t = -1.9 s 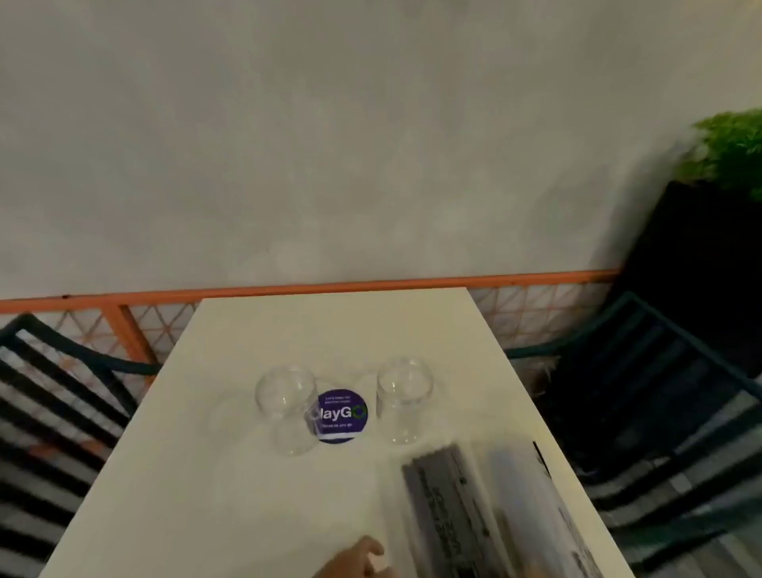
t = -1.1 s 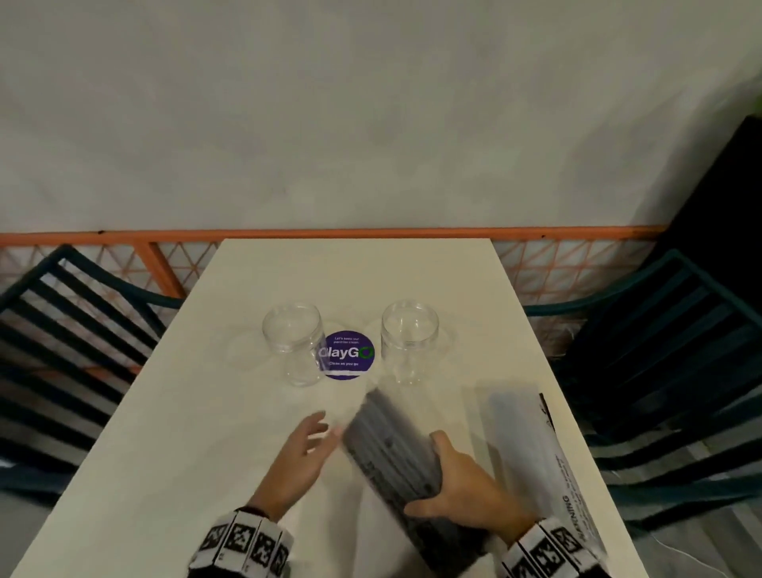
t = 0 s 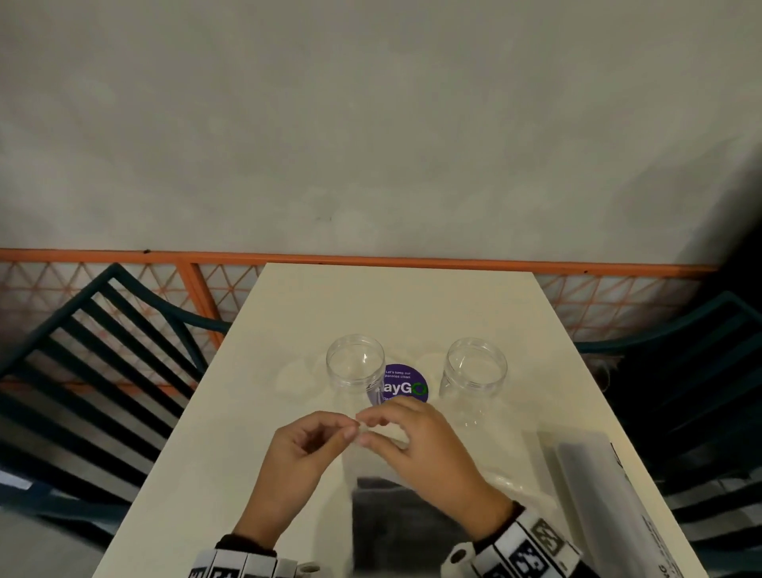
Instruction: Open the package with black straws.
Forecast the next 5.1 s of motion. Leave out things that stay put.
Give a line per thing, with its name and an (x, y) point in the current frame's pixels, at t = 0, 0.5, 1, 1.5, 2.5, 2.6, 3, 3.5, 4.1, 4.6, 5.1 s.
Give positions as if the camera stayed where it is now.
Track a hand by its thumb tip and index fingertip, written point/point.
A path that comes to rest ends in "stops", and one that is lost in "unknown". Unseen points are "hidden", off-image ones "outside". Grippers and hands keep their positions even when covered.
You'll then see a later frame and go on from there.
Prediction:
translucent plastic bag: (405, 507) (397, 503) (376, 477) (384, 472) (389, 466) (389, 460) (383, 462) (383, 420) (379, 461) (377, 444) (378, 465)
bundle of black straws: (405, 530) (406, 537) (376, 512) (382, 516) (386, 511) (388, 503) (378, 498) (380, 427) (384, 511) (376, 462) (374, 505)
left hand: (351, 433)/(358, 430) (320, 421)/(325, 425) (269, 410)/(276, 406) (345, 412)/(340, 430) (338, 446)/(329, 418) (318, 435)/(320, 410) (319, 421)/(324, 422) (307, 387)/(321, 389) (309, 428)/(329, 431) (302, 436)/(295, 437) (313, 434)/(327, 427)
right hand: (359, 439)/(350, 415) (394, 436)/(396, 438) (485, 432)/(485, 439) (473, 442)/(470, 442) (458, 406)/(441, 387) (456, 405)/(444, 389) (459, 411)/(451, 411) (461, 381)/(444, 377) (456, 422)/(433, 410) (469, 421)/(471, 415) (451, 436)/(437, 434)

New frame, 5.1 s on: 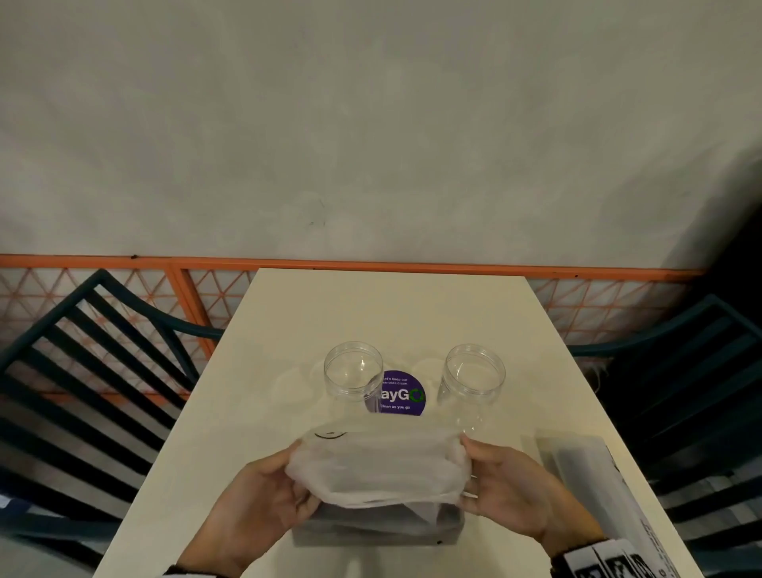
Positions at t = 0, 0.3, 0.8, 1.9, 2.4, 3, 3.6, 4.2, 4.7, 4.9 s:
translucent plastic bag: (381, 477) (386, 475) (387, 474) (410, 487) (397, 480) (395, 498) (403, 496) (401, 507) (391, 501) (395, 506)
bundle of black straws: (379, 518) (386, 505) (391, 500) (414, 505) (406, 479) (395, 491) (406, 490) (398, 514) (391, 492) (395, 490)
left hand: (314, 447)/(329, 439) (314, 463)/(337, 447) (304, 464)/(301, 475) (357, 512)/(299, 533) (339, 490)/(310, 491) (315, 479)/(332, 484) (345, 486)/(326, 499) (308, 500)/(335, 519) (310, 473)/(342, 467) (321, 495)/(357, 456)
right hand: (454, 445)/(439, 444) (462, 455)/(453, 445) (471, 458)/(475, 452) (477, 451)/(492, 441) (458, 453)/(463, 464) (462, 476)/(463, 472) (477, 464)/(481, 453) (491, 493)/(497, 478) (453, 485)/(418, 472) (469, 475)/(436, 451)

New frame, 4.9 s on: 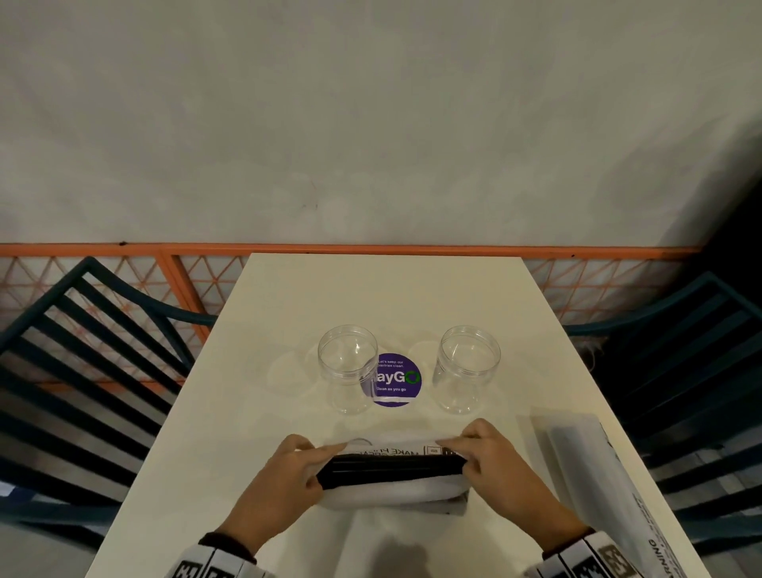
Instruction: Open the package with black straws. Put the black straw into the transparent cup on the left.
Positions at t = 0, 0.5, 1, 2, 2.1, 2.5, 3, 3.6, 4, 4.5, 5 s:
translucent plastic bag: (391, 486) (358, 484) (365, 455) (370, 473) (368, 475) (380, 461) (387, 473) (394, 469) (394, 485) (377, 486) (378, 477)
bundle of black straws: (391, 471) (366, 460) (374, 457) (384, 466) (382, 467) (396, 452) (408, 446) (425, 433) (409, 439) (395, 444) (392, 432)
left hand: (316, 477)/(351, 439) (330, 449)/(359, 423) (322, 453)/(316, 386) (329, 456)/(321, 411) (324, 457)/(321, 445) (336, 444)/(331, 429) (342, 440)/(344, 451) (361, 433)/(365, 436) (359, 425)/(354, 442) (338, 443)/(350, 399) (353, 444)/(331, 425)
right hand: (464, 454)/(431, 432) (358, 461)/(351, 431) (378, 449)/(367, 422) (384, 463)/(388, 418) (380, 459)/(388, 412) (385, 443)/(391, 402) (398, 451)/(405, 402) (404, 453)/(420, 398) (396, 462)/(408, 404) (399, 493)/(398, 422) (400, 490)/(407, 434)

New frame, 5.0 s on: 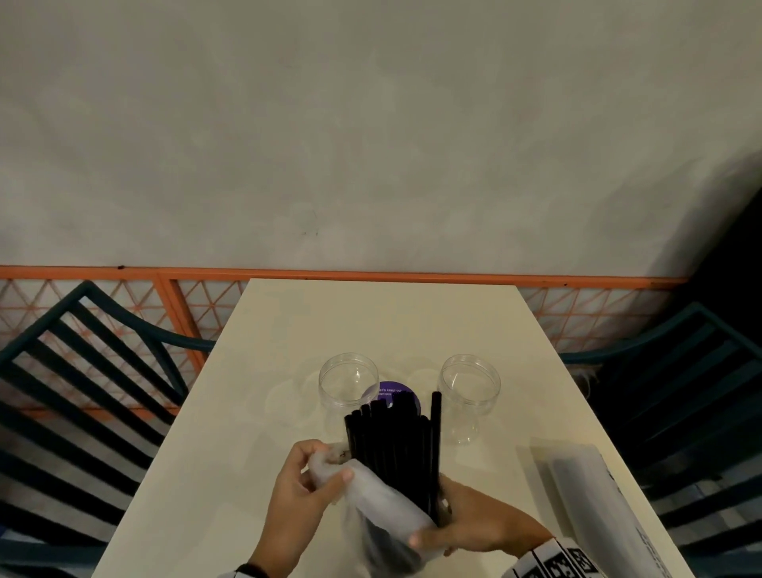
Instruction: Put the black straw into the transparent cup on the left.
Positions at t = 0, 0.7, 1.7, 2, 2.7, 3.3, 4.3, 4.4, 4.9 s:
translucent plastic bag: (381, 512) (395, 496) (397, 494) (405, 485) (408, 498) (410, 493) (418, 304) (414, 303) (397, 290)
bundle of black straws: (395, 465) (389, 433) (383, 420) (383, 423) (404, 426) (385, 420) (381, 343) stops
left hand: (356, 477)/(334, 457) (371, 486)/(344, 465) (386, 486)/(379, 493) (393, 506)/(392, 500) (441, 415)/(418, 393) (417, 405)/(418, 404) (385, 391)/(332, 340) (377, 386)/(333, 346) (375, 386)/(339, 362)
right hand: (404, 526)/(409, 467) (431, 479)/(450, 473) (417, 480)/(421, 463) (395, 507)/(409, 446) (399, 495)/(399, 472) (403, 506)/(410, 471) (416, 336)/(409, 309) (409, 333)/(401, 311) (394, 328)/(377, 317)

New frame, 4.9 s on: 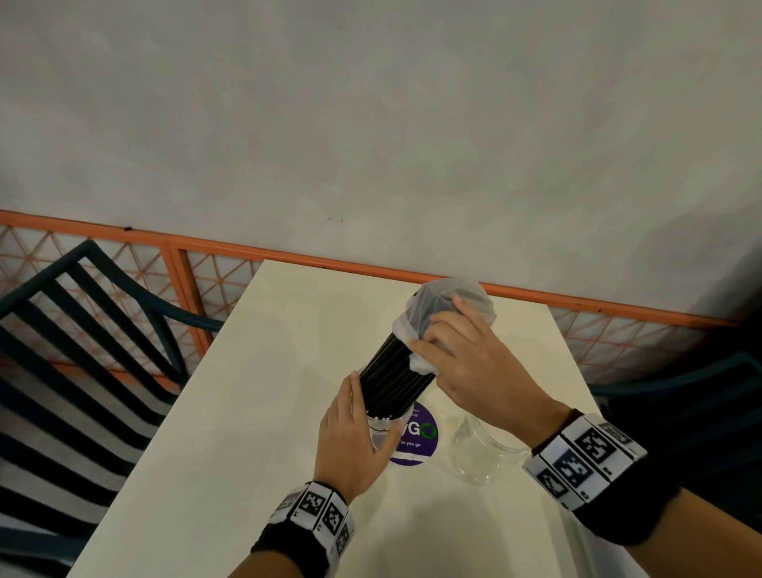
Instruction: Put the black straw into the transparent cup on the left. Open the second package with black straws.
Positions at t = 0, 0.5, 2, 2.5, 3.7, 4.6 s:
translucent plastic bag: (443, 312) (384, 356) (392, 566) outside outside outside
bundle of black straws: (405, 364) (383, 390) stops
left hand: (401, 418)/(359, 379) (378, 408)/(353, 352) (323, 549)/(323, 533) outside outside outside
right hand: (436, 359)/(417, 343) (407, 408)/(365, 390) (478, 570)/(460, 530) outside outside outside

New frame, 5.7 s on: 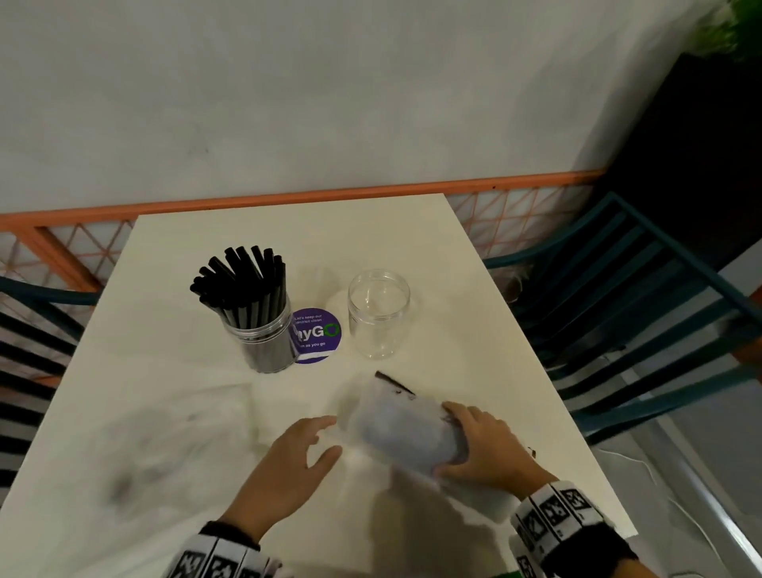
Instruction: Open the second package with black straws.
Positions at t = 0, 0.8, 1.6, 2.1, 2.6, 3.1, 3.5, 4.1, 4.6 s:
black-zippered bag of straws: (423, 439) (432, 466) (476, 401) (402, 367) (486, 375) (503, 385) (497, 378) (466, 361) (455, 363)
left hand: (341, 445)/(344, 416) (332, 407)/(339, 406) (236, 303)/(246, 296) (510, 316)/(503, 296) (406, 311)/(396, 318) (438, 330)/(428, 321) (404, 313)/(401, 302) (390, 330)/(389, 255) (359, 336)/(375, 341)
right hand: (428, 468)/(440, 402) (414, 401)/(400, 389) (588, 283)/(562, 259) (516, 316)/(509, 304) (587, 282)/(566, 275) (567, 306)/(557, 306) (525, 315)/(542, 309) (507, 293)/(492, 304) (510, 281)/(493, 287)

